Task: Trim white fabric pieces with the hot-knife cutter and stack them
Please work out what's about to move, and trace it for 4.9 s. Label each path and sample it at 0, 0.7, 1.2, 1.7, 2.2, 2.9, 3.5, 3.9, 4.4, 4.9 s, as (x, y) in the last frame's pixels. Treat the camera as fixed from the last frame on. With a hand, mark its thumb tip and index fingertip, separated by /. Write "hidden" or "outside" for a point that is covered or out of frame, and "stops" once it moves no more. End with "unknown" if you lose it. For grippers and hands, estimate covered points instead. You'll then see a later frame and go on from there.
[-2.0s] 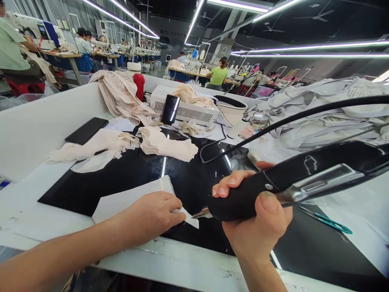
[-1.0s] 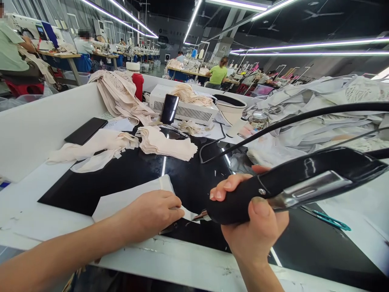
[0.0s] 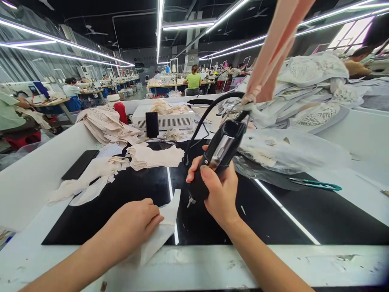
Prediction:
black hot-knife cutter: (217, 159) (200, 157) (188, 158) (194, 155) (191, 157) (193, 166) (206, 159) (207, 160) (206, 168) (217, 177)
white fabric piece: (157, 231) (152, 231) (150, 233) (149, 233) (150, 235) (151, 235) (154, 236) (151, 223) (152, 225) (152, 230)
left hand: (157, 213)/(153, 224) (165, 222)/(168, 209) (161, 222)/(167, 206) (161, 221)/(164, 210) (161, 223)/(164, 211) (164, 224)/(168, 209) (159, 218)/(160, 218) (143, 219)/(158, 226) (155, 199)/(169, 199) (154, 202)/(165, 204)
right hand: (197, 162)/(203, 160) (180, 161)/(189, 159) (171, 162)/(180, 158) (174, 160)/(183, 158) (173, 162)/(182, 161) (173, 173)/(178, 168) (182, 168)/(189, 164) (186, 166)/(192, 155) (186, 180)/(190, 163) (198, 191)/(199, 169)

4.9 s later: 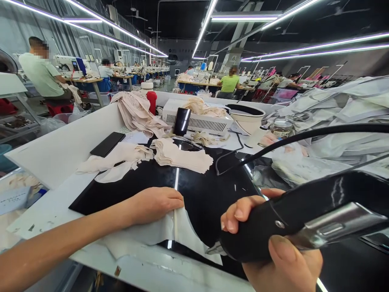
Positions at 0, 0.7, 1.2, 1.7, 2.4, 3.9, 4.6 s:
black hot-knife cutter: (307, 219) (247, 162) (222, 156) (227, 161) (252, 176) (255, 185) (340, 232)
white fabric piece: (165, 230) (167, 234) (168, 234) (167, 234) (166, 233) (167, 229) (155, 217)
left hand: (171, 202)/(182, 209) (171, 207)/(181, 210) (170, 207)/(182, 211) (171, 207)/(181, 211) (172, 210)/(183, 214) (170, 222)/(178, 226) (174, 228)/(186, 239)
right hand: (273, 228)/(263, 194) (232, 165)/(239, 156) (211, 158)/(220, 151) (213, 164)/(223, 155) (229, 175)/(238, 165) (216, 181)/(227, 176) (263, 213)/(272, 193)

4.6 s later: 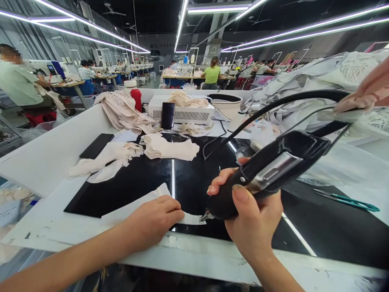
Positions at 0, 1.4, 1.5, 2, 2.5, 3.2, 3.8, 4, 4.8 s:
black hot-knife cutter: (264, 174) (220, 159) (213, 158) (249, 143) (272, 156) stops
white fabric piece: (151, 207) (149, 206) (149, 206) (166, 214) (167, 200) (172, 146) (171, 147) (173, 145) (172, 150)
left hand: (169, 213)/(181, 221) (165, 214)/(180, 219) (167, 214)/(180, 219) (178, 206)/(177, 206) (179, 165)/(181, 165) (162, 132)/(159, 129) (127, 145)/(124, 141) stops
right hand: (229, 178)/(239, 163) (197, 164)/(207, 158) (192, 162)/(202, 160) (216, 158)/(228, 145) (177, 201)/(172, 197) (187, 135)/(188, 138) (184, 151)/(180, 149) (176, 156)/(172, 156) (157, 181)/(153, 182)

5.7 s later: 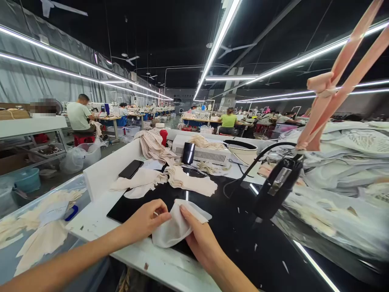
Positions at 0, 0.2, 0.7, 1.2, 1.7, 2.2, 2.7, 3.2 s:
white fabric piece: (179, 222) (179, 227) (174, 247) (178, 278) outside outside (208, 288) (171, 247)
left hand: (175, 215)/(167, 219) (182, 215)/(173, 219) (181, 225)/(169, 233) (195, 243)/(177, 249) (253, 291)/(212, 281) outside (199, 275)/(172, 264) (159, 225)/(149, 227)
right hand: (181, 204)/(176, 204) (177, 214)/(170, 209) (187, 233)/(185, 240) outside outside outside/(246, 284) unknown

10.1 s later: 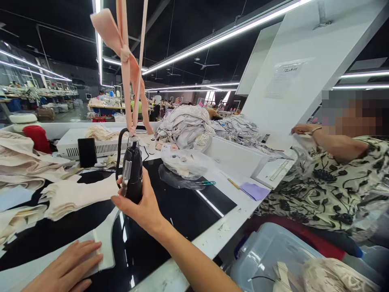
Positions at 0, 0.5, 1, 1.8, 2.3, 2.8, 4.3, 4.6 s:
black hot-knife cutter: (132, 173) (127, 168) (134, 184) (138, 194) (136, 192) (136, 192) stops
right hand: (105, 200)/(125, 170) (101, 186)/(121, 173) (103, 207)/(125, 186) (116, 211)/(130, 184) (113, 211)/(128, 185) (111, 212)/(127, 187) (113, 207)/(128, 184) (110, 206)/(127, 184)

